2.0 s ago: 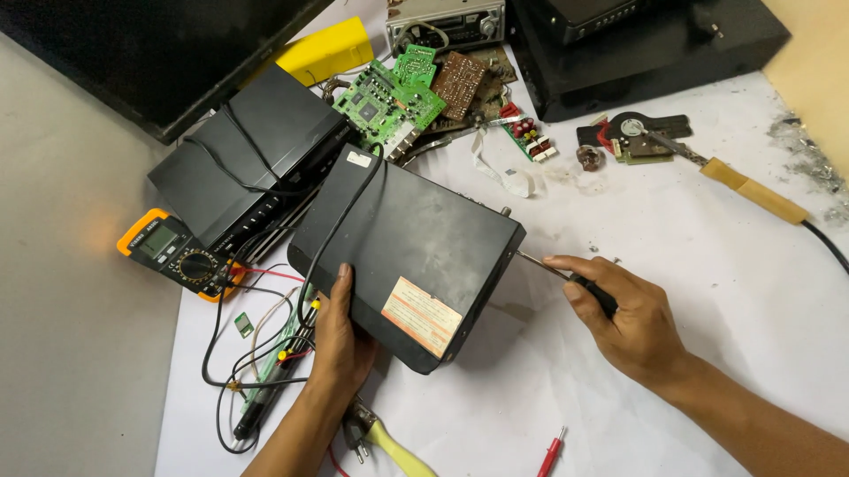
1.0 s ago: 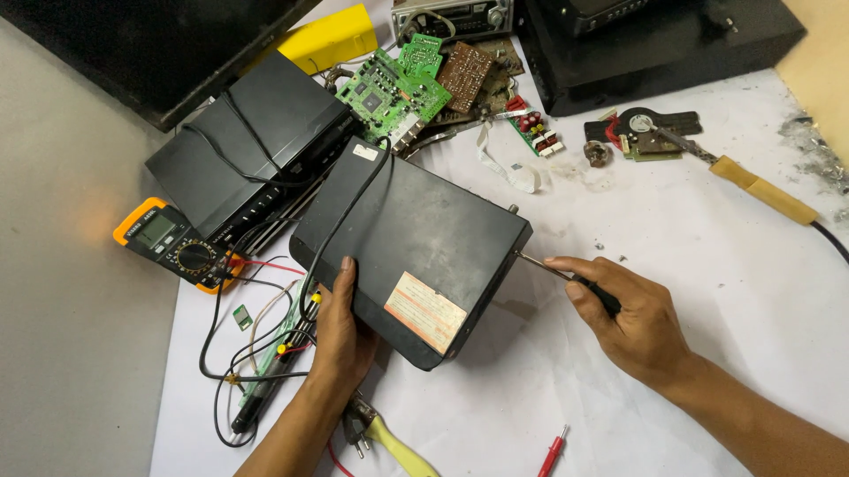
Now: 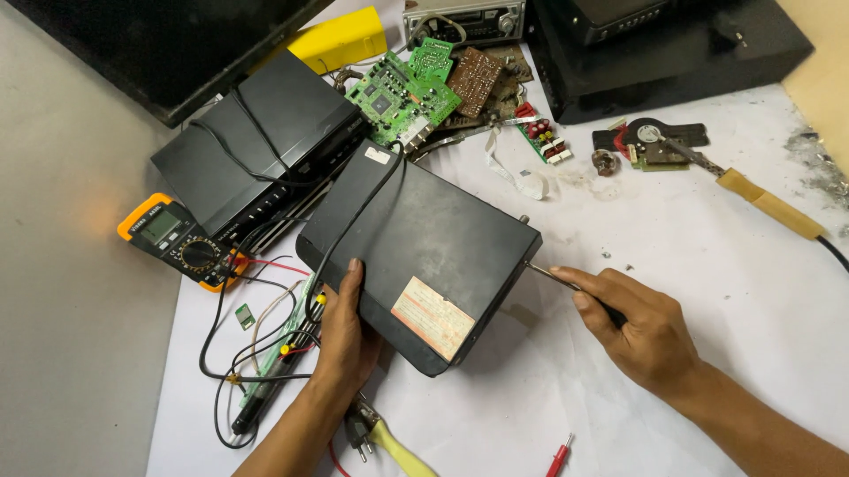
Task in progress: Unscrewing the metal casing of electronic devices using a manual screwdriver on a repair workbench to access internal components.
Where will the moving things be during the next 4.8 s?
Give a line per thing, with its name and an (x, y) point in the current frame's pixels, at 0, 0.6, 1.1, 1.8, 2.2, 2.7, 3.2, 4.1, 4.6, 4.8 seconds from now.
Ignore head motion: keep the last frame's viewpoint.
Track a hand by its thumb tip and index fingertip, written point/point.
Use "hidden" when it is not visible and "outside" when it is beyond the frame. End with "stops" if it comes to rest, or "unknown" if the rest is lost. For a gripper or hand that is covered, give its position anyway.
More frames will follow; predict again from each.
black-handled screwdriver: (589, 295) (586, 293) (585, 299) (590, 290) (590, 285) (585, 278) (586, 251) (579, 253) stops
left hand: (356, 258)/(349, 254) (355, 257)/(358, 246) (357, 257)/(352, 246) (372, 258)/(361, 261) (370, 256)/(357, 259) (365, 256)/(357, 254) (381, 268)/(368, 257) (381, 264)/(364, 265) stops
right hand: (580, 293)/(557, 269) (584, 295)/(558, 274) (586, 291)/(552, 283) (583, 277)/(556, 284) (582, 286)/(565, 272) (560, 282)/(565, 252) (572, 255)/(564, 247) (562, 261)/(560, 239) (562, 261)/(563, 236) (582, 245)/(564, 243)

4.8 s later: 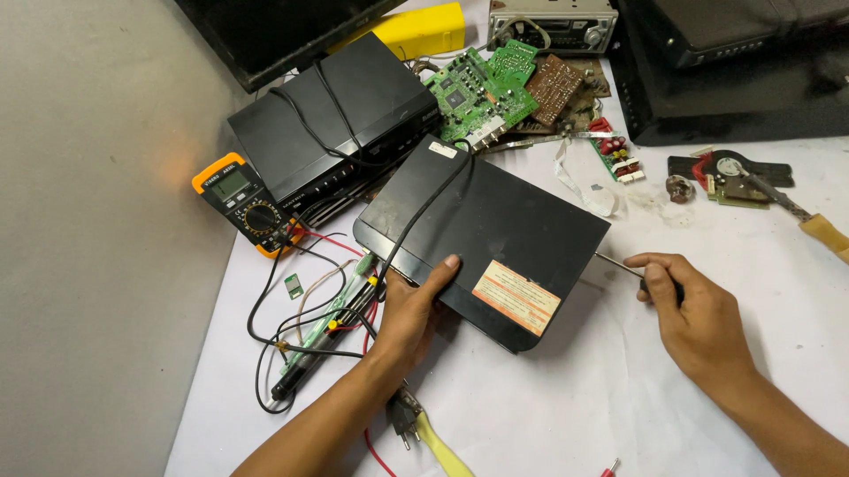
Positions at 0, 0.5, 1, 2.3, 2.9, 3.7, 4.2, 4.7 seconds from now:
right hand: (654, 269)/(632, 265) (654, 273)/(635, 269) (658, 271)/(634, 269) (651, 277)/(649, 250) (645, 280)/(636, 256) (653, 276)/(651, 244) (646, 280)/(645, 246) (641, 283)/(641, 249)

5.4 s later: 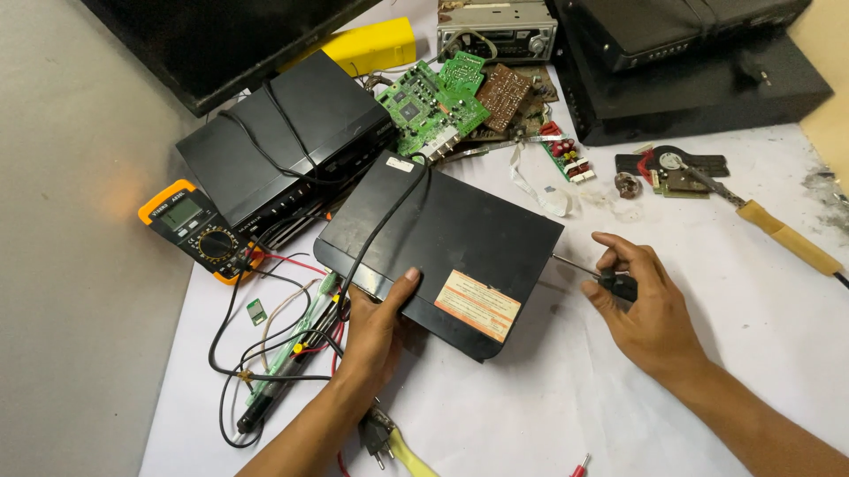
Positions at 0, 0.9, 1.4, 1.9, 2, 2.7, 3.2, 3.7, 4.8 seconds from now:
black set-top box with orange label: (438, 254) (439, 254) (439, 254) (437, 256) (435, 254) (435, 253) (413, 247) (408, 247) (406, 235)
black-handled screwdriver: (605, 277) (608, 276) (606, 282) (591, 260) (586, 259) (578, 261) (633, 251) (650, 249) (580, 322)
left hand: (411, 270)/(382, 261) (412, 270)/(385, 264) (413, 269)/(385, 262) (415, 264)/(383, 269) (415, 264)/(383, 268) (415, 271)/(383, 262) (358, 267)/(388, 254) (354, 268)/(382, 248) (371, 268)/(384, 267)
right hand: (591, 285)/(597, 240) (594, 282)/(603, 236) (590, 285)/(585, 257) (560, 257)/(568, 246) (557, 257)/(563, 250) (563, 270)/(562, 259) (619, 251)/(619, 238) (634, 250)/(631, 240) (569, 328)/(543, 292)

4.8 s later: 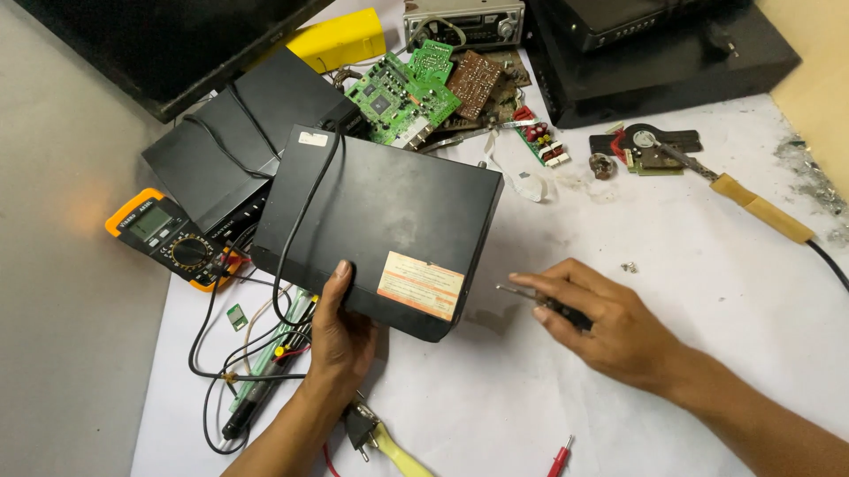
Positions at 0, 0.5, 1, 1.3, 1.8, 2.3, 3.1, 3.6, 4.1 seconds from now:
black-handled screwdriver: (552, 305) (532, 318) (532, 317) (533, 317) (537, 324) (534, 321) stops
left hand: (344, 264)/(359, 262) (355, 263)/(359, 271) (357, 263)/(369, 261) (358, 263)/(368, 259) (362, 262)/(370, 259) (369, 261)/(380, 263) (366, 260)/(374, 269) stops
right hand: (541, 311)/(514, 278) (521, 320)/(494, 293) (520, 320)/(493, 294) (522, 320)/(494, 294) (529, 309)/(491, 300) (521, 320)/(494, 299) (517, 322)/(509, 304) (532, 307)/(516, 314) (521, 314)/(510, 304)

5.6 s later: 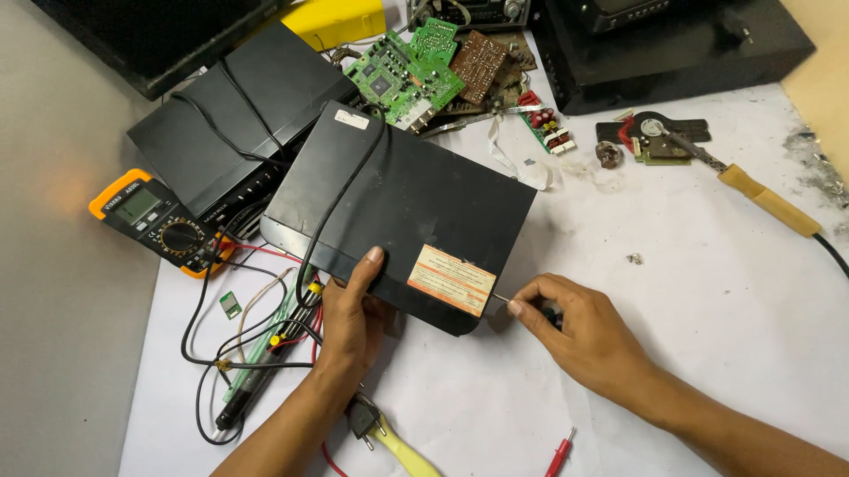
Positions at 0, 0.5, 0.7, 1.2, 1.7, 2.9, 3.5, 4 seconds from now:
black set-top box with orange label: (399, 216) (401, 217) (402, 217) (403, 218) (407, 218) (406, 222) (435, 313) (462, 361)
black-handled screwdriver: (541, 313) (539, 313) (541, 312) (540, 317) (539, 319) (507, 323) (632, 247) (617, 299)
left hand: (378, 251)/(379, 266) (380, 251)/(383, 256) (381, 252)/(385, 252) (382, 253)/(386, 244) (384, 254)/(389, 254) (365, 257)/(367, 253) (375, 283)/(382, 232) (418, 319)/(445, 263)
right hand: (515, 304)/(515, 316) (515, 298)/(514, 330) (511, 302)/(516, 323) (504, 312)/(515, 312) (506, 318)/(517, 318) (499, 320)/(498, 313) (621, 252)/(624, 239) (582, 295)/(557, 279)

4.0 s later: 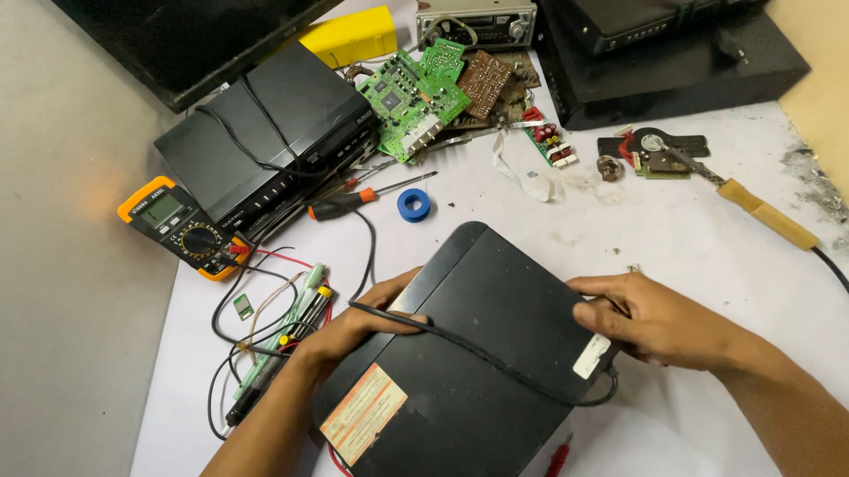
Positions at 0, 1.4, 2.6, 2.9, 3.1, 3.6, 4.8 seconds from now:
black set-top box with orange label: (464, 364) (454, 236) (418, 256) (420, 259) (421, 260) (421, 260) (428, 259)
black-handled screwdriver: (616, 307) (594, 335) (597, 280) (591, 275) (599, 272) stops
left hand: (422, 322)/(449, 270) (421, 296)/(432, 264) (375, 289)/(394, 280) (377, 292)/(394, 280) (379, 291)/(396, 288) (380, 292)/(399, 294) (387, 289)/(384, 305)
right hand: (580, 302)/(558, 288) (559, 260)/(566, 294) (581, 281)/(559, 257) (569, 280)/(551, 257) (578, 273)/(558, 254) (579, 271)/(557, 255) (587, 268)/(571, 274)

